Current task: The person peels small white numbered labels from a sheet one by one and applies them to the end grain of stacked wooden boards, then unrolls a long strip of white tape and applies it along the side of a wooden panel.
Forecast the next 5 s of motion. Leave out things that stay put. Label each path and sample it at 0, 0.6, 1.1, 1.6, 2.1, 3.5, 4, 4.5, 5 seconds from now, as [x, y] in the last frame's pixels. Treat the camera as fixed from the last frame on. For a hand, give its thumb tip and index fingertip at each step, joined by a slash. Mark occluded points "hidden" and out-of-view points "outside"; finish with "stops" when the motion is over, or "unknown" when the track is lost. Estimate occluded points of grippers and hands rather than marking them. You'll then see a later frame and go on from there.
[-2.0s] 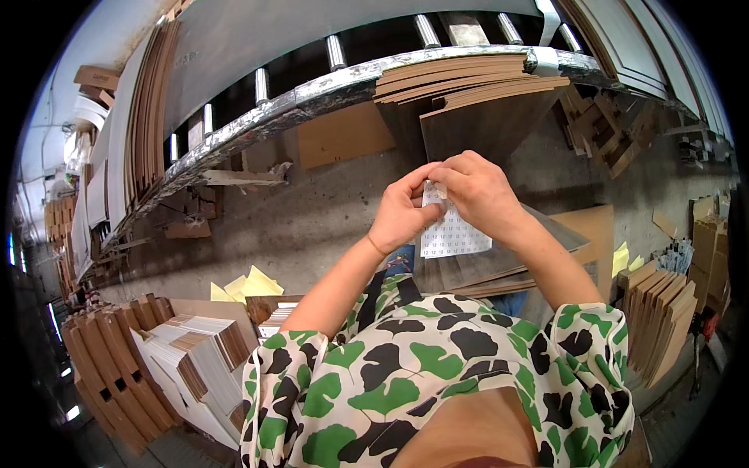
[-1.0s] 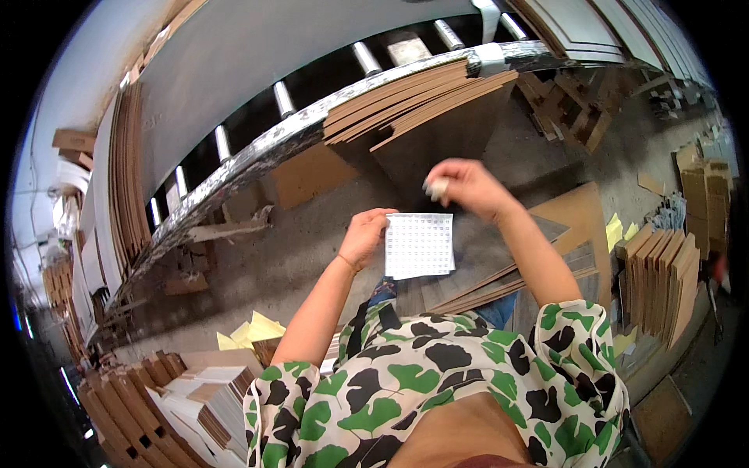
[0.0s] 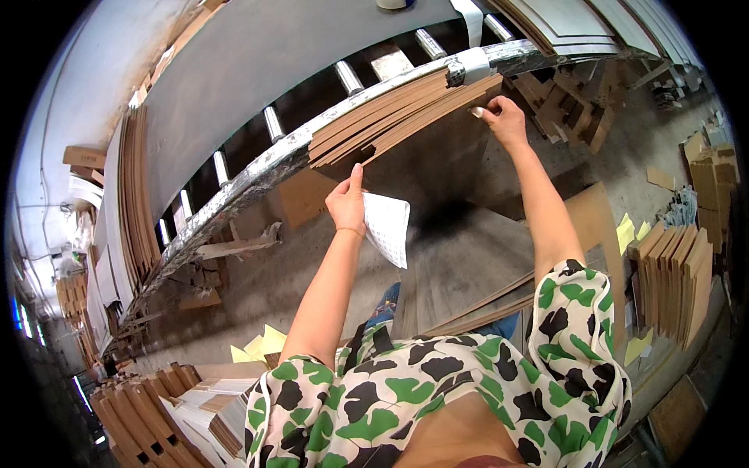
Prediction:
white numbered label sheet: [387, 227] [369, 269] [380, 233] [376, 262] [408, 222] [355, 249] [378, 222] [384, 230] [403, 302]
thin grey wooden board: [431, 164] [450, 207] hidden hidden hidden hidden hidden hidden hidden
thin grey wooden board: hidden [428, 165] [434, 165] [469, 232] hidden hidden hidden hidden hidden
left hand: [358, 166]/[365, 181] [402, 232]/[383, 200] [356, 167]/[363, 182] [402, 196]/[400, 202] [381, 159]/[383, 172] [302, 188]/[318, 191] [345, 229]/[348, 206] [371, 253]/[349, 205] [355, 299]/[377, 297]
right hand: [480, 111]/[491, 108] [481, 115]/[480, 106] [473, 108]/[485, 104] [481, 106]/[488, 100] [501, 96]/[512, 94] [389, 265]/[377, 254] [410, 210]/[401, 208] [428, 211]/[421, 207] [409, 293]/[397, 273]

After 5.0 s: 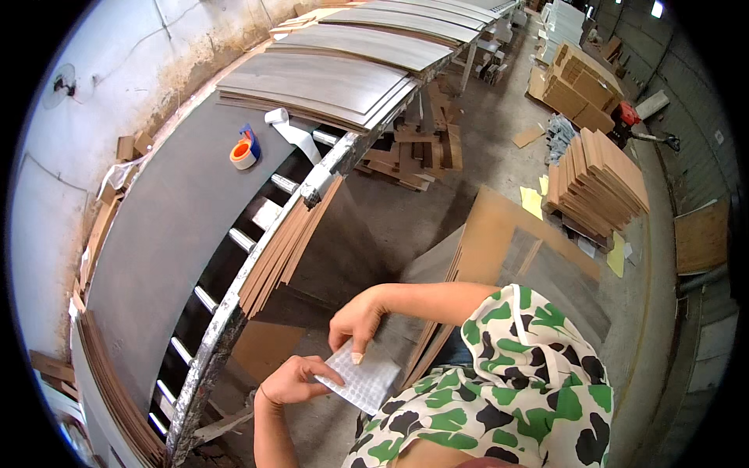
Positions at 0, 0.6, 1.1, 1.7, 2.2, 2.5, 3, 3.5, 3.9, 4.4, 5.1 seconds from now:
white numbered label sheet: [363, 374] [301, 300] [294, 323] [304, 331] [302, 337] [300, 340] [305, 343] [327, 367] [307, 356] [296, 352] [289, 356]
left hand: [327, 393]/[341, 382] [287, 342]/[257, 328] [311, 350]/[305, 339] [305, 355]/[305, 345] [311, 355]/[305, 342] [313, 357]/[303, 344] [305, 363]/[300, 351] [297, 364]/[302, 357] [291, 367]/[290, 355] [301, 369]/[295, 358] [295, 366]/[291, 359]
right hand: [361, 365]/[346, 359] [316, 297]/[312, 290] [310, 319]/[303, 297] [330, 330]/[318, 320] [329, 337]/[319, 326] [328, 341]/[318, 329] [322, 342]/[315, 336] [321, 340]/[318, 340] [323, 342]/[314, 338] [322, 348]/[314, 344] [320, 340]/[310, 338]

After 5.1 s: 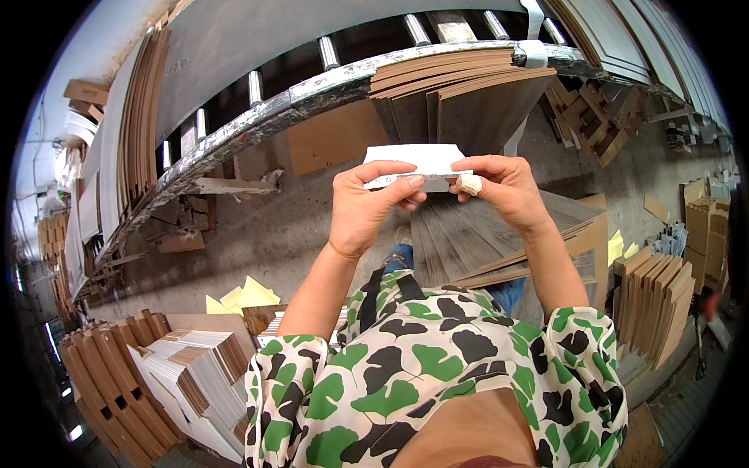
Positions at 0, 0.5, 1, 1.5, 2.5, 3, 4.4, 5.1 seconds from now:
white numbered label sheet: [415, 166] [417, 180] [419, 180] [419, 184] [406, 197] [407, 195] [368, 92] [370, 97]
thin grey wooden board: [485, 119] [485, 119] [485, 119] [485, 119] [485, 119] [485, 119] [488, 135] hidden
left hand: [418, 182]/[415, 170] [405, 180]/[404, 159] [397, 177]/[401, 165] [384, 172]/[397, 166] [409, 201]/[424, 189] [401, 178]/[397, 161] [447, 102]/[388, 83] [441, 98]/[386, 82]
right hand: [465, 179]/[452, 167] [468, 168]/[458, 164] [473, 168]/[465, 163] [472, 165]/[462, 160] [426, 205]/[418, 195] [452, 164]/[447, 160] [516, 123]/[506, 92] [508, 92]/[516, 85]

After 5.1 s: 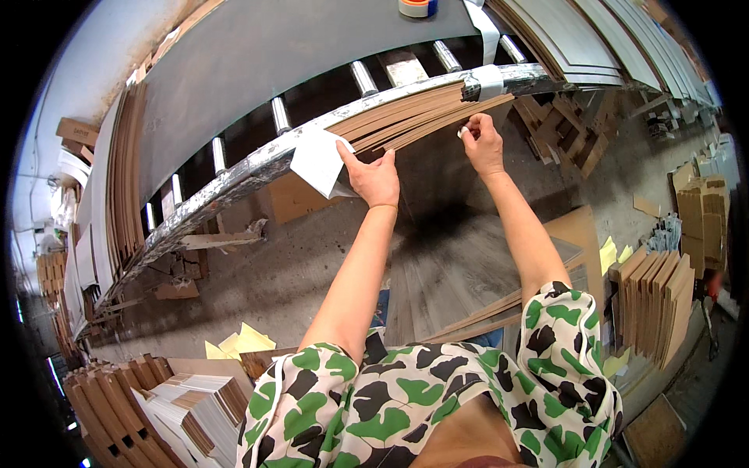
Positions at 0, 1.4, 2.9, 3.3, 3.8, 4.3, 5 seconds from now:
white numbered label sheet: [320, 161] [335, 181] [319, 165] [314, 167] [315, 164] [316, 180] [377, 196]
thin grey wooden board: hidden hidden [442, 169] [442, 166] [445, 168] [458, 202] hidden
left hand: [390, 152]/[335, 142] [395, 144]/[343, 121] [392, 141]/[353, 105] [386, 145]/[349, 109] [387, 143]/[348, 107] [382, 141]/[354, 119] [377, 273]/[370, 249]
right hand: [465, 129]/[473, 120] [471, 134]/[468, 116] [475, 143]/[474, 129] [469, 125]/[479, 117] [488, 134]/[482, 111] [508, 176]/[512, 169] [425, 186]/[405, 190]

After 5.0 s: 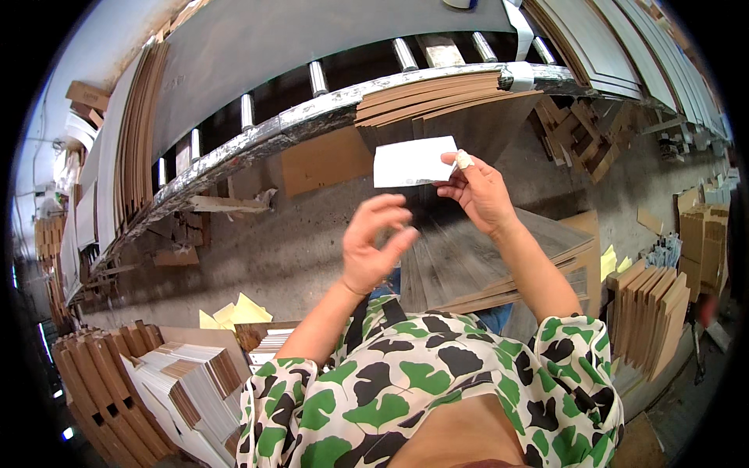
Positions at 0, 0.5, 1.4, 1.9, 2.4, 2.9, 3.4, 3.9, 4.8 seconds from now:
white numbered label sheet: [414, 161] [422, 190] [401, 201] [399, 136] [418, 124] [424, 124] [439, 128] [428, 117] [434, 120]
thin grey wooden board: [477, 133] [477, 133] [477, 133] [477, 133] [477, 133] [485, 140] [499, 138] hidden hidden
thin grey wooden board: hidden hidden hidden hidden hidden hidden hidden [478, 142] [497, 141]
left hand: [411, 234]/[408, 208] [415, 180]/[437, 191] [421, 179]/[433, 203] [413, 142]/[424, 137] [449, 143]/[435, 129] [452, 147]/[435, 133] [464, 152]/[452, 134] [457, 136]/[448, 118] [462, 138]/[453, 123]
right hand: [462, 157]/[441, 159] [472, 168]/[459, 170] [442, 214]/[440, 205] [499, 125]/[489, 123] [491, 113]/[497, 110] [500, 112]/[510, 110] [521, 110]/[526, 103] [502, 107]/[508, 101] [516, 130]/[510, 111]

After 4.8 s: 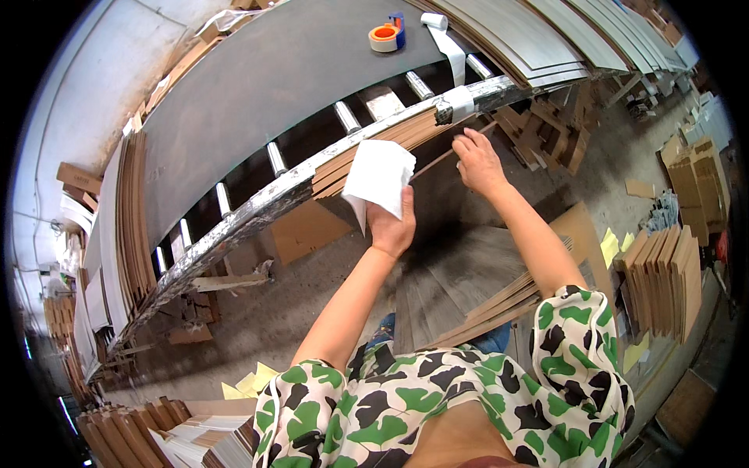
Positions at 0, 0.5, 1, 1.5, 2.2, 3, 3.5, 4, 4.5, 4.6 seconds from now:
white numbered label sheet: [378, 178] [360, 205] [353, 218] [356, 221] [347, 208] [372, 173] [373, 187] [367, 200] [280, 229] [297, 221]
thin grey wooden board: hidden [413, 179] [413, 179] [413, 179] [413, 179] [430, 193] [467, 265] [467, 265] [467, 265] hidden
thin grey wooden board: hidden hidden hidden hidden hidden hidden [415, 189] [415, 189] [447, 238] [456, 269]
left hand: [406, 188]/[397, 175] [364, 211]/[391, 203] [366, 217]/[393, 218] [371, 226]/[392, 228] [352, 201]/[376, 196] [405, 186]/[390, 175] [391, 188]/[385, 179] [392, 208]/[378, 196] [294, 221]/[288, 213] [303, 214]/[302, 207]
right hand: [465, 159]/[453, 143] [425, 180]/[407, 185] [412, 215]/[402, 204] [407, 243]/[407, 236] [448, 170]/[438, 166] [452, 138]/[463, 142] [446, 138]/[451, 130] [453, 136]/[455, 122] [463, 154]/[469, 154] [448, 144]/[448, 135]

